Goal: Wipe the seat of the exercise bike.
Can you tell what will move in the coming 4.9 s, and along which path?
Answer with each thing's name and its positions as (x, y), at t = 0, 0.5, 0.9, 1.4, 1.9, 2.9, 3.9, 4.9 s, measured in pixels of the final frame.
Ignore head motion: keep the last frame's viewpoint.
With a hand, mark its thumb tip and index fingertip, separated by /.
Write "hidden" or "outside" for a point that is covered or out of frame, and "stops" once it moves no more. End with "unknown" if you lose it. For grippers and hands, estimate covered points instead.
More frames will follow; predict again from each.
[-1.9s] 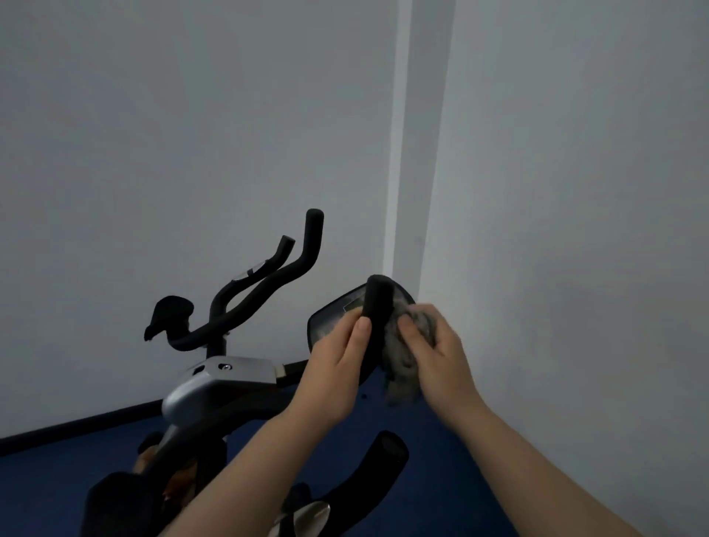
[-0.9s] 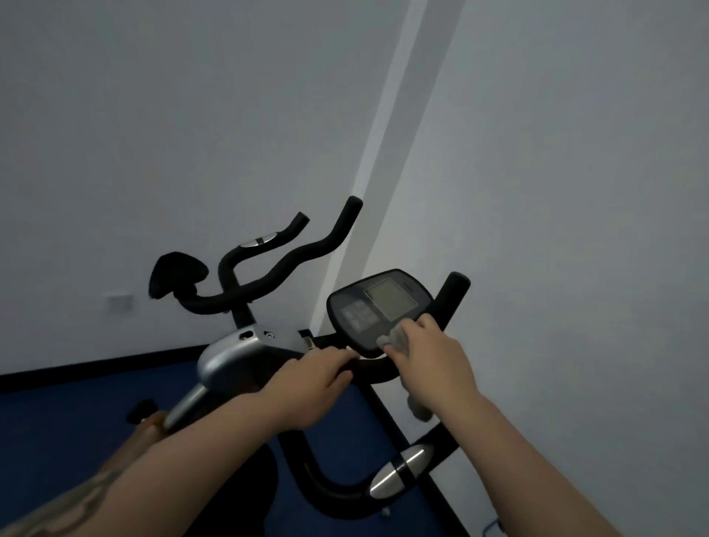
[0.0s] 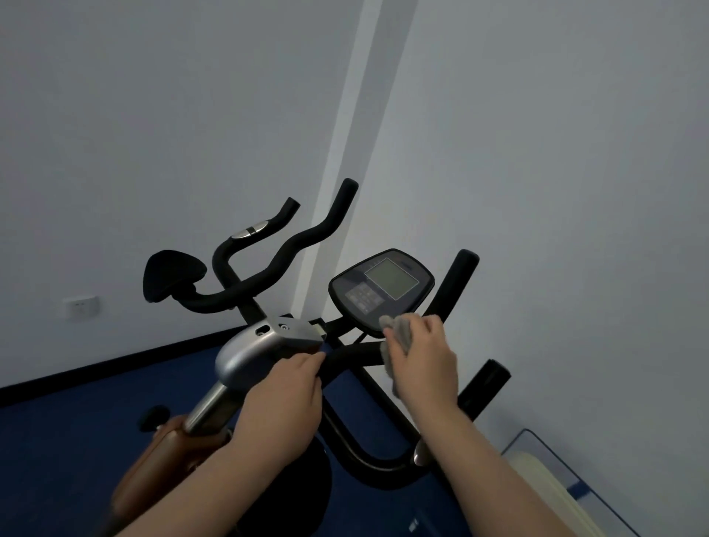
gray cleaning cloth: (395, 341) (346, 355) (348, 353) (294, 382) (346, 423) outside outside outside
left hand: (320, 365)/(327, 335) (313, 367)/(332, 347) (266, 398)/(287, 393) (255, 402)/(283, 415) (255, 402)/(280, 398) outside/(253, 500) outside outside
right hand: (387, 325)/(394, 323) (334, 355)/(342, 342) (336, 339)/(346, 332) (275, 385)/(284, 376) (332, 420)/(337, 416) (345, 470)/(321, 481) outside outside

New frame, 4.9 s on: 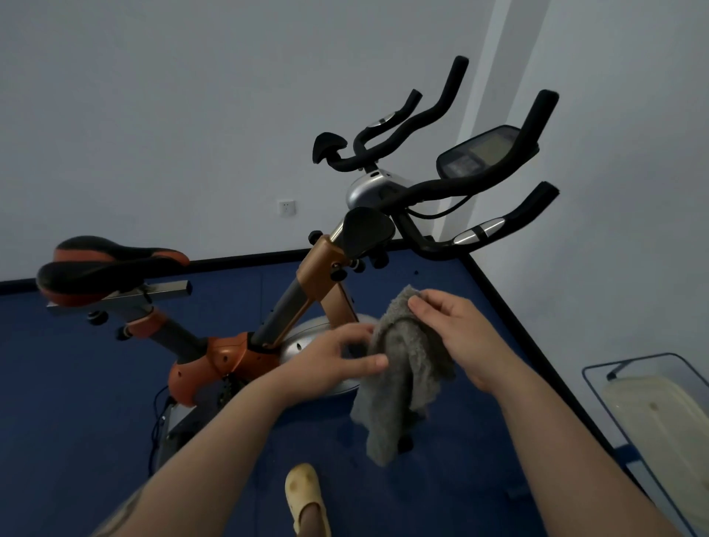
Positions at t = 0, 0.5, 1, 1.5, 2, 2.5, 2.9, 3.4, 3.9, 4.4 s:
gray cleaning cloth: (399, 371) (378, 359) (239, 374) (102, 391) (114, 375) (107, 315) (74, 270) (64, 266) (63, 274) (80, 275)
left hand: (391, 362)/(390, 350) (347, 319)/(368, 335) (239, 340)/(253, 339) (68, 377)/(72, 368) (60, 409)/(66, 404) (45, 318)/(49, 312) (22, 276)/(22, 266) (29, 270)/(34, 260) (47, 266)/(49, 258) (49, 268)/(50, 259)
right hand: (408, 295)/(394, 304) (405, 309)/(393, 313) (249, 357)/(250, 318) (115, 372)/(122, 369) (130, 362)/(129, 365) (111, 305)/(117, 305) (79, 263)/(80, 259) (50, 266)/(72, 258) (59, 257)/(91, 254) (80, 255)/(118, 251)

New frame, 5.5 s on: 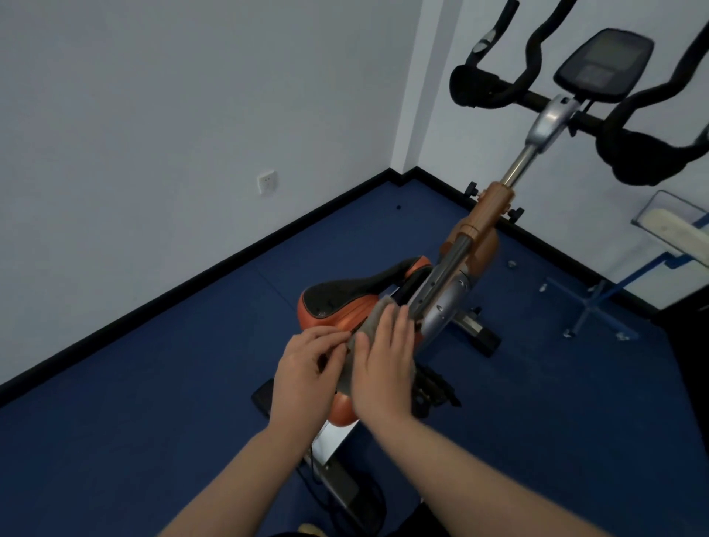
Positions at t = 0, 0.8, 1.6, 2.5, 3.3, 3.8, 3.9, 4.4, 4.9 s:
gray cleaning cloth: (374, 337) (419, 276) (387, 289) (358, 309) (338, 314) (346, 309) (339, 316) (342, 310) (371, 289)
left hand: (344, 344)/(353, 331) (354, 320)/(359, 314) (356, 321)/(348, 325) (390, 331)/(308, 324) (387, 327)/(320, 336) (389, 325)/(343, 339) (389, 327)/(342, 339) (393, 343)/(348, 329) (409, 351)/(302, 310)
right hand: (358, 331)/(388, 301) (403, 267)/(385, 261) (358, 280)/(345, 281) (331, 313)/(302, 318) (328, 323)/(308, 341) (303, 330)/(311, 345) (290, 337)/(306, 346) (349, 339)/(324, 357) (364, 307)/(331, 287)

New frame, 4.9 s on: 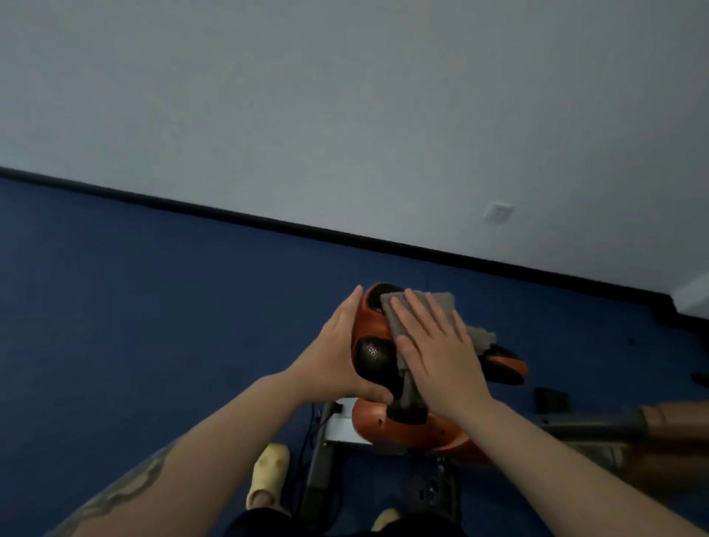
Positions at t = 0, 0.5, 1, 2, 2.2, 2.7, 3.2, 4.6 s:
gray cleaning cloth: (427, 327) (431, 338) (407, 354) (402, 354) (415, 357) (402, 354) (440, 359) (462, 356)
left hand: (397, 399)/(363, 287) (373, 390)/(375, 292) (354, 364)/(394, 313) (373, 321)/(390, 322) (398, 318)/(416, 313) (404, 313)/(430, 312) (404, 315)/(428, 312) (412, 298)/(422, 302)
right hand: (404, 331)/(400, 294) (396, 325)/(417, 297) (391, 329)/(433, 318) (393, 330)/(437, 328) (419, 327)/(465, 330) (404, 332)/(456, 345) (458, 343)/(509, 375) (469, 315)/(466, 323)

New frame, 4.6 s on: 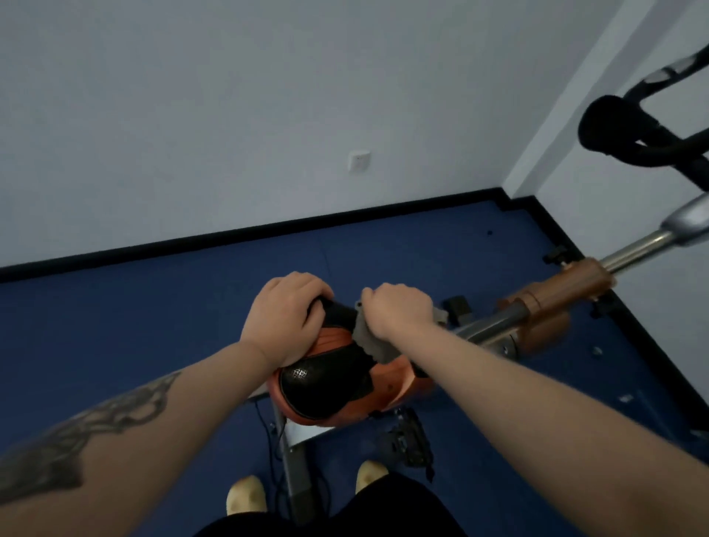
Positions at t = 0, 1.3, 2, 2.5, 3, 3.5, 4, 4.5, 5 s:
gray cleaning cloth: (384, 330) (323, 329) (326, 318) (312, 320) (308, 324) (306, 325) (290, 325) (374, 328) (411, 322)
left hand: (317, 301)/(329, 299) (263, 341)/(254, 327) (337, 371)/(272, 319) (337, 375)/(279, 330) (337, 379)/(282, 336) (345, 383)/(265, 307) (320, 420)/(272, 307) (317, 299)/(328, 282) (333, 303)/(340, 298)
right hand: (376, 290)/(376, 296) (311, 329)/(279, 303) (302, 304)/(271, 294) (273, 290)/(253, 304) (267, 298)/(246, 307) (285, 309)/(266, 288) (267, 309)/(256, 292) (324, 321)/(331, 292) (383, 308)/(431, 302)

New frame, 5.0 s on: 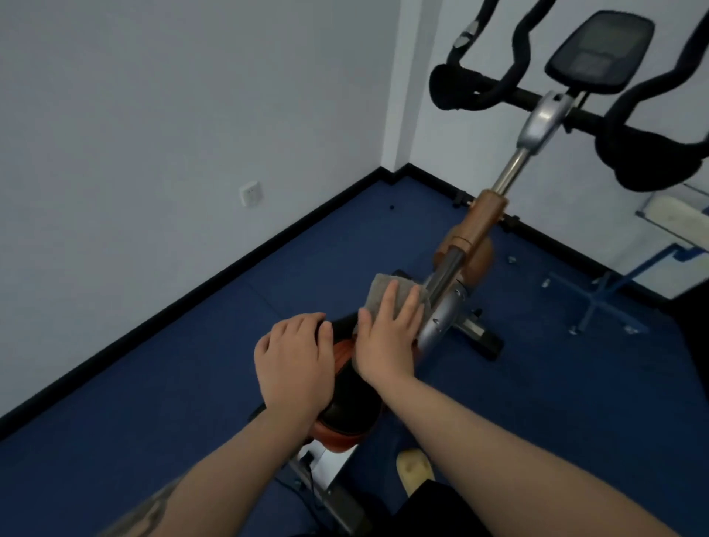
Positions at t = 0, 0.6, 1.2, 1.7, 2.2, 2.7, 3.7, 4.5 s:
gray cleaning cloth: (392, 304) (397, 302) (381, 305) (393, 317) (398, 313) (363, 326) (306, 355) (306, 348)
left hand: (322, 324)/(322, 318) (324, 325)/(323, 317) (323, 320)/(326, 318) (315, 323)/(323, 317) (308, 337)/(290, 318) (354, 387)/(269, 393) (364, 394)/(332, 385) (365, 390)/(329, 381)
right hand: (364, 306)/(398, 280) (392, 289)/(427, 285) (378, 304)/(353, 301) (362, 299)/(372, 313) (370, 296)/(359, 310) (311, 321)/(288, 323) (242, 363)/(249, 392) (252, 349)/(243, 362)

